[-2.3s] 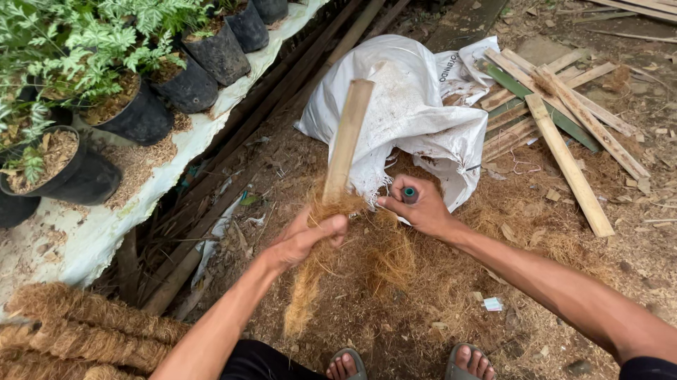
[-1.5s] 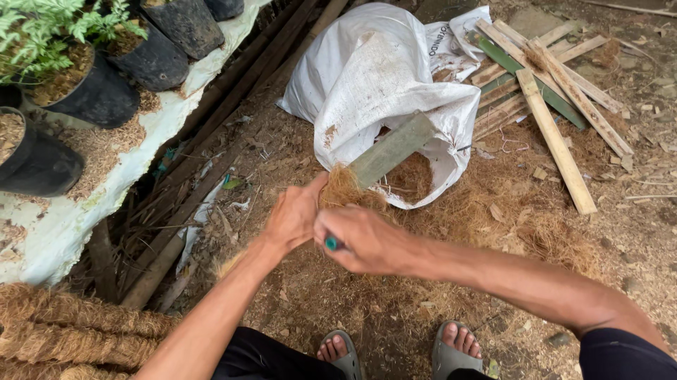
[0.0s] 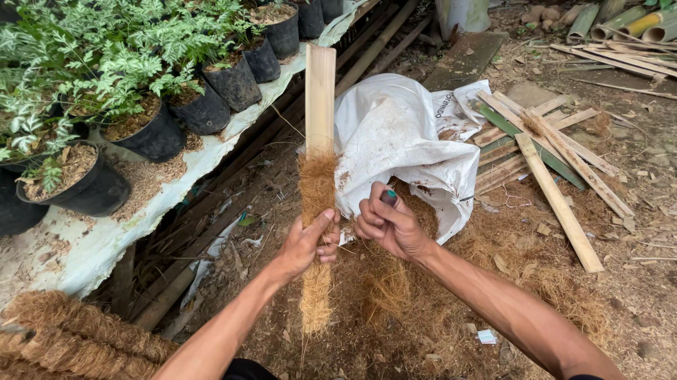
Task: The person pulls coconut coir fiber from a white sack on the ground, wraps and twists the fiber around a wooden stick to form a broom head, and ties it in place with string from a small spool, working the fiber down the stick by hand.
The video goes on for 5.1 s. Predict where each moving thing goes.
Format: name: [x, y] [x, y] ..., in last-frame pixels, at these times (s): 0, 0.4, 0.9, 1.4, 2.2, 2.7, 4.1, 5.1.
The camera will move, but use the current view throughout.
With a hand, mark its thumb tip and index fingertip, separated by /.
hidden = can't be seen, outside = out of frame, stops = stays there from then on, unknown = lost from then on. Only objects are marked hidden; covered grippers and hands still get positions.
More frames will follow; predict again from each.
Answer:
coir-wrapped bamboo stick: [317, 195] [390, 288] [336, 202] [346, 272] [345, 209] [343, 220] [344, 202] [344, 190]
dark string spool with teal core: [388, 198] [393, 213] [359, 270] [378, 221] [368, 220] [375, 218] [369, 261] [348, 225]
left hand: [333, 214]/[338, 227] [356, 304]/[365, 283] [320, 238]/[316, 212] [338, 257]/[346, 242] [342, 250]/[333, 222] [344, 261]/[341, 222] [340, 252]/[324, 207] [340, 245]/[325, 189]
right hand: [379, 205]/[384, 216] [385, 238]/[400, 230] [334, 273]/[358, 279] [362, 239]/[385, 240] [351, 232]/[369, 235] [363, 237]/[383, 228] [347, 261]/[361, 266] [340, 238]/[349, 228]

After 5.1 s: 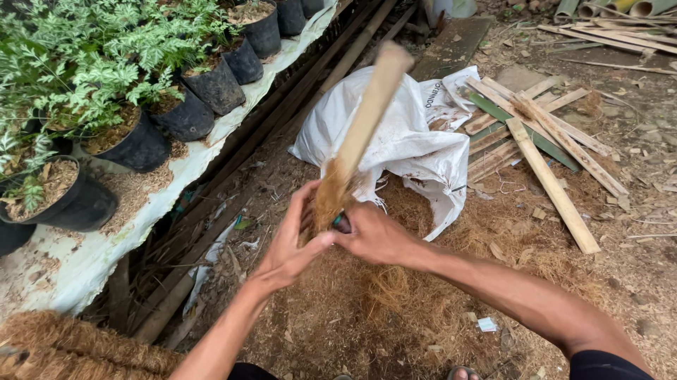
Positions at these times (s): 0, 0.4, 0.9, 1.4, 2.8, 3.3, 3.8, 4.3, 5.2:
coir-wrapped bamboo stick: [334, 188] [289, 198] [310, 214] [316, 228] [317, 197] [294, 211] [298, 224] [310, 222] [336, 303]
dark string spool with teal core: [342, 223] [338, 218] [372, 203] [383, 204] [384, 190] [374, 191] [371, 202] [377, 204] [409, 364]
left hand: [334, 244]/[316, 189] [307, 209]/[316, 193] [311, 211]/[302, 176] [327, 229]/[317, 189] [316, 211]/[320, 186] [305, 224]/[300, 197] [286, 206]/[302, 187] [327, 224]/[321, 193] [351, 313]/[338, 292]
right hand: [335, 237]/[344, 226] [319, 233]/[320, 218] [349, 224]/[372, 216] [364, 234]/[380, 238] [353, 197]/[372, 212] [345, 197]/[344, 204] [341, 208]/[340, 207] [352, 207]/[356, 208] [401, 375]/[402, 360]

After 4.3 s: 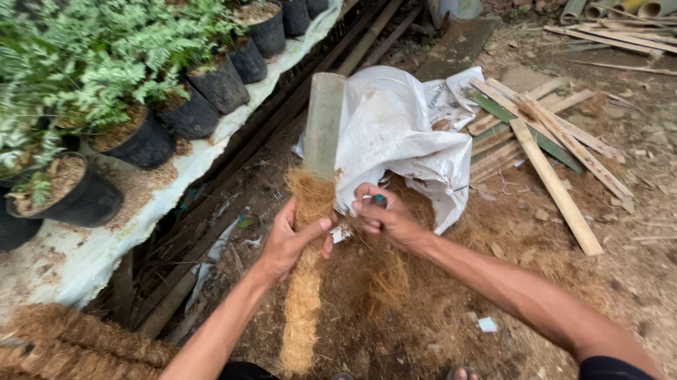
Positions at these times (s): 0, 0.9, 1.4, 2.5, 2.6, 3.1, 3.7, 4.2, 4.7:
coir-wrapped bamboo stick: [311, 220] [337, 302] [334, 299] [347, 299] [346, 300] [354, 306] [354, 320] stops
dark string spool with teal core: [378, 202] [411, 358] [394, 356] stops
golden clump of coir fiber: [388, 283] [388, 283] [388, 283] [408, 227] [409, 221] [410, 212] [378, 295] stops
left hand: [328, 222]/[323, 192] [352, 312]/[339, 291] [350, 293]/[339, 294] [364, 286]/[359, 291] [365, 285]/[359, 289] [374, 294]/[368, 305] [383, 298]/[378, 293] [379, 292]/[368, 277] [385, 310]/[370, 296]
right hand: [354, 206]/[358, 207] [401, 375]/[403, 360] [360, 304]/[384, 257] [421, 242]/[402, 218] [423, 237]/[412, 217] [421, 235]/[414, 208] [393, 289]/[367, 294] [404, 283]/[378, 302] [384, 318]/[384, 288]

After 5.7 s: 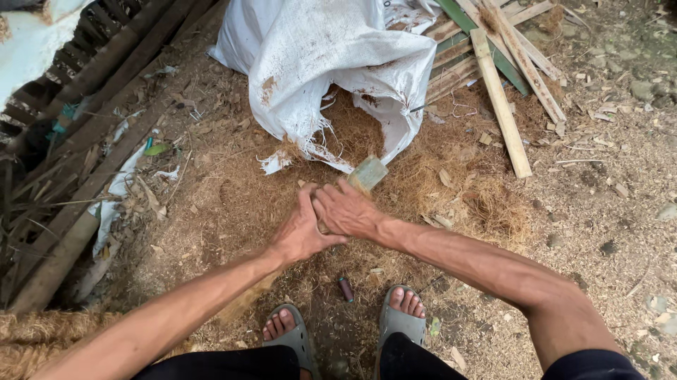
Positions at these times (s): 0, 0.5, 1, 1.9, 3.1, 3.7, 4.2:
coir-wrapped bamboo stick: [307, 230] [296, 230] [287, 228] [296, 228] [293, 238] [283, 231] [288, 240]
golden clump of coir fiber: [336, 204] [323, 205] [317, 186] [319, 197] [322, 213] [299, 208] [304, 217]
left hand: [341, 239]/[312, 181] [324, 228]/[307, 193] [319, 212]/[307, 201] [326, 217]/[314, 219] [323, 231]/[313, 205] [286, 204]/[294, 211] [278, 216]/[301, 204]
right hand: [328, 208]/[322, 196] [332, 204]/[313, 188] [337, 185]/[337, 172] [326, 196]/[322, 171] [325, 175]/[309, 158] [343, 118]/[349, 104] [348, 140]/[362, 138]

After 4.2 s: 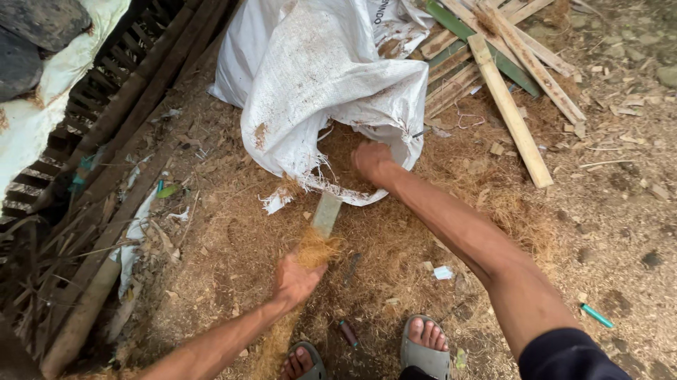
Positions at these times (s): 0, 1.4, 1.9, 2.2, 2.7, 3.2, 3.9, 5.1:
coir-wrapped bamboo stick: [300, 274] [295, 282] [305, 281] [309, 276] [306, 284] [309, 277] [308, 273] [316, 268]
golden clump of coir fiber: [315, 249] [307, 257] [322, 252] [325, 251] [324, 259] [324, 252] [324, 249] [334, 250]
brown clump of coir fiber: [344, 153] [344, 147] [364, 138] [383, 122] [347, 149] [358, 148] [359, 125] [368, 213]
left hand: [288, 252]/[311, 235] [281, 264]/[300, 249] [286, 269]/[321, 244] [318, 269]/[327, 237] [294, 268]/[324, 243] [287, 266]/[319, 237] [326, 262]/[323, 244] [343, 260]/[342, 243]
right hand: [353, 165]/[368, 161] [336, 111]/[340, 112] [381, 129]/[381, 137] [401, 107]/[398, 124] [349, 175]/[337, 136] [373, 130]/[366, 121] [358, 141]/[373, 109] [352, 229]/[328, 201]

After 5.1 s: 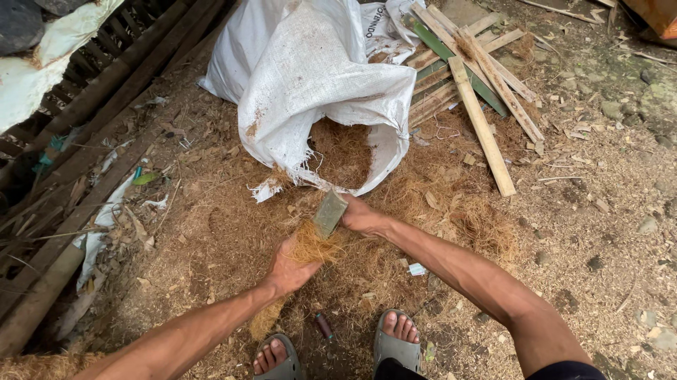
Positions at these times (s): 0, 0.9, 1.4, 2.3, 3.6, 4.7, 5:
coir-wrapped bamboo stick: [296, 260] [288, 262] [289, 262] [292, 265] [280, 253] [259, 251] [258, 261]
brown clump of coir fiber: [349, 209] [341, 185] [323, 209] [331, 224] [309, 212] [286, 193] [281, 204]
left hand: [323, 252]/[323, 237] [309, 262]/[298, 238] [307, 260]/[299, 258] [311, 264]/[297, 242] [319, 241]/[294, 233] [291, 220]/[276, 242] [285, 235]/[273, 255]
right hand: [333, 223]/[312, 195] [347, 195]/[333, 144] [330, 221]/[304, 210] [317, 234]/[310, 223] [333, 218]/[298, 206] [345, 228]/[332, 232] [341, 158]/[333, 152]

